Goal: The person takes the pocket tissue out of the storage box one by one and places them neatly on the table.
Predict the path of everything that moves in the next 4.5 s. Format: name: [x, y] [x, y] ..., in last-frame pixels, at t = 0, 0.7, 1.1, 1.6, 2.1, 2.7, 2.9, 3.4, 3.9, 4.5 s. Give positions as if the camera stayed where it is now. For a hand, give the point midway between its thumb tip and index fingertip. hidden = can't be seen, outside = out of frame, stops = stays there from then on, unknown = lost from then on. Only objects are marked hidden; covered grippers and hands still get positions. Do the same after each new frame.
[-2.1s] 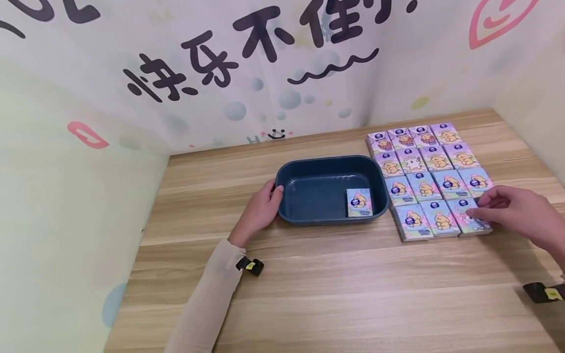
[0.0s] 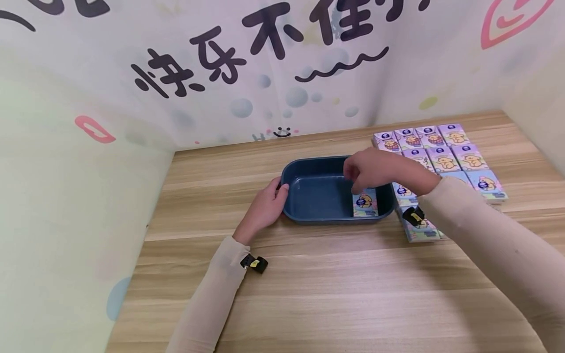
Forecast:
blue tissue pack with yellow cartoon character: [365, 202] [364, 204] [361, 203] [354, 193] [374, 184] [414, 186] [428, 192] [453, 201] [464, 206] [478, 210]
right hand: [349, 186] [355, 199] [351, 199] [351, 188] [374, 174] [416, 173] [432, 178] [455, 188] [468, 191] [479, 198]

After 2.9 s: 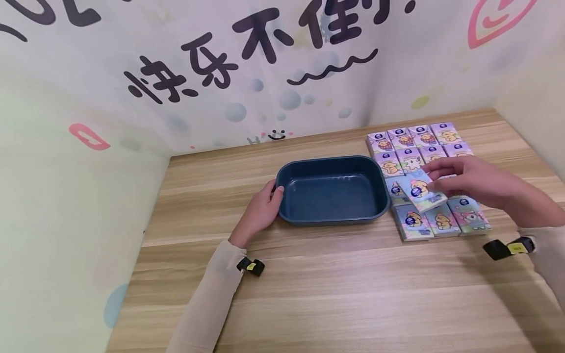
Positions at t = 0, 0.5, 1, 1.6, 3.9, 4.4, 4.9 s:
blue tissue pack with yellow cartoon character: [421, 191] [446, 199] [457, 204] [471, 208] hidden hidden [497, 212]
right hand: [424, 177] [447, 186] [460, 189] [471, 196] unknown

